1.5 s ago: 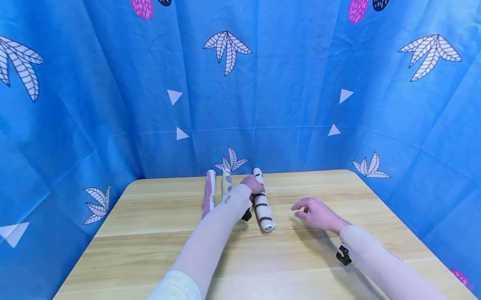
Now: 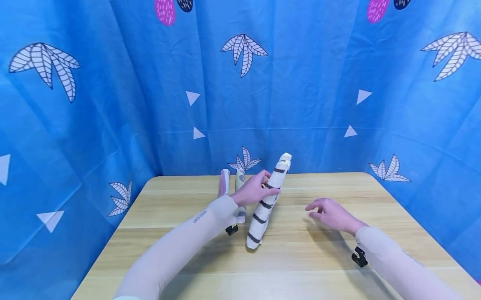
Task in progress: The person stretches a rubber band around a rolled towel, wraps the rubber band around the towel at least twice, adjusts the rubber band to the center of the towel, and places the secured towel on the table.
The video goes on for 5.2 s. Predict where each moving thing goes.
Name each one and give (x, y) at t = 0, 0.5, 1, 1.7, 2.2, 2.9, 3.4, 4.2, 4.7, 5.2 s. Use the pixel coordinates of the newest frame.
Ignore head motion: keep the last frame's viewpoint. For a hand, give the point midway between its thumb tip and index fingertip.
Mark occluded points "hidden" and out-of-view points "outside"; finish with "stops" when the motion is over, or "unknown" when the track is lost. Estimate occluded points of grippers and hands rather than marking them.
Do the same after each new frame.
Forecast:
rolled white towel with dark stripes: (268, 202) (256, 211) (249, 216) (247, 223) (247, 222) (246, 222) (246, 221) (247, 221) (250, 221) (252, 221)
thin rubber band: hidden hidden hidden hidden (310, 218) (310, 220) (304, 216) (292, 203) (280, 200) (274, 207)
left hand: (274, 186) (268, 195) (265, 207) (264, 216) (262, 216) (260, 217) (259, 217) (262, 214) stops
right hand: (306, 213) (311, 210) (319, 212) (323, 218) (309, 217) (312, 221) (296, 208) (282, 209) (271, 209) (270, 210)

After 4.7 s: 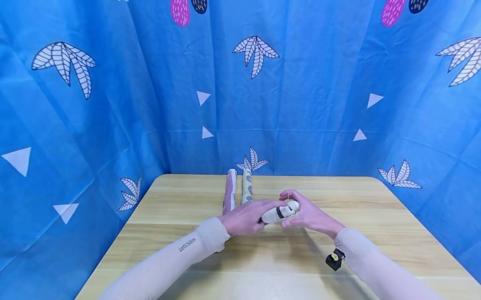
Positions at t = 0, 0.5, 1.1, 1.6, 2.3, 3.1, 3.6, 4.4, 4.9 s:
rolled white towel with dark stripes: (257, 222) (259, 222) (252, 212) (258, 219) (256, 224) (253, 224) (252, 213) (253, 222) (254, 218)
thin rubber band: (289, 203) (282, 209) (281, 198) (284, 193) (281, 194) hidden hidden hidden hidden
left hand: (273, 215) (271, 218) (256, 203) (262, 207) (262, 213) (262, 215) (257, 208) (268, 207) (265, 214)
right hand: (279, 210) (278, 211) (280, 207) (283, 196) (276, 186) (269, 217) (271, 199) (272, 200) (274, 204)

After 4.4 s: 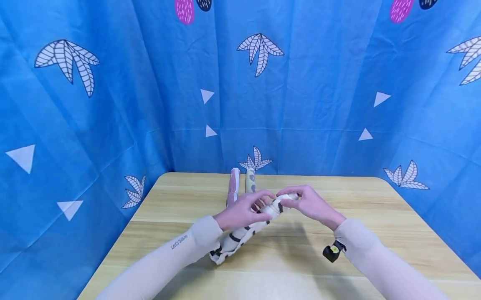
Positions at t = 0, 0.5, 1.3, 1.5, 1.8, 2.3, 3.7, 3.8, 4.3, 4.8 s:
rolled white towel with dark stripes: (257, 222) (258, 218) (259, 213) (260, 213) (259, 213) (259, 213) (256, 216) (256, 214) stops
left hand: (271, 208) (268, 214) (272, 208) (270, 206) (272, 207) (270, 211) (264, 206) (266, 208) (266, 209) (264, 215)

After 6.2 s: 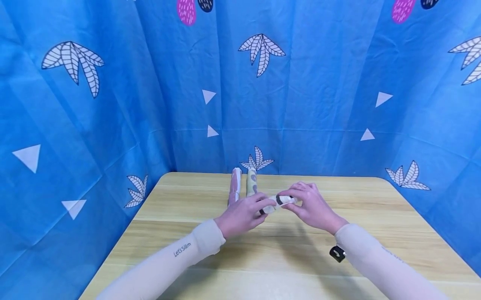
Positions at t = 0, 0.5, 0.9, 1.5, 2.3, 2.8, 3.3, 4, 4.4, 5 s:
right hand: (277, 203) (276, 205) (279, 203) (280, 207) (284, 201) (288, 202) stops

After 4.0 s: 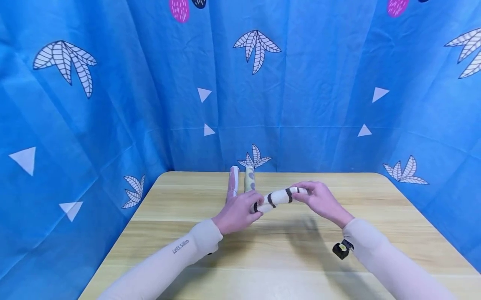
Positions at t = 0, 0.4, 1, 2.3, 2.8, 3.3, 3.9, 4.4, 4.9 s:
left hand: (259, 211) (261, 206) (269, 207) (259, 207) (259, 206) (263, 210) (253, 215) (258, 211) (261, 214)

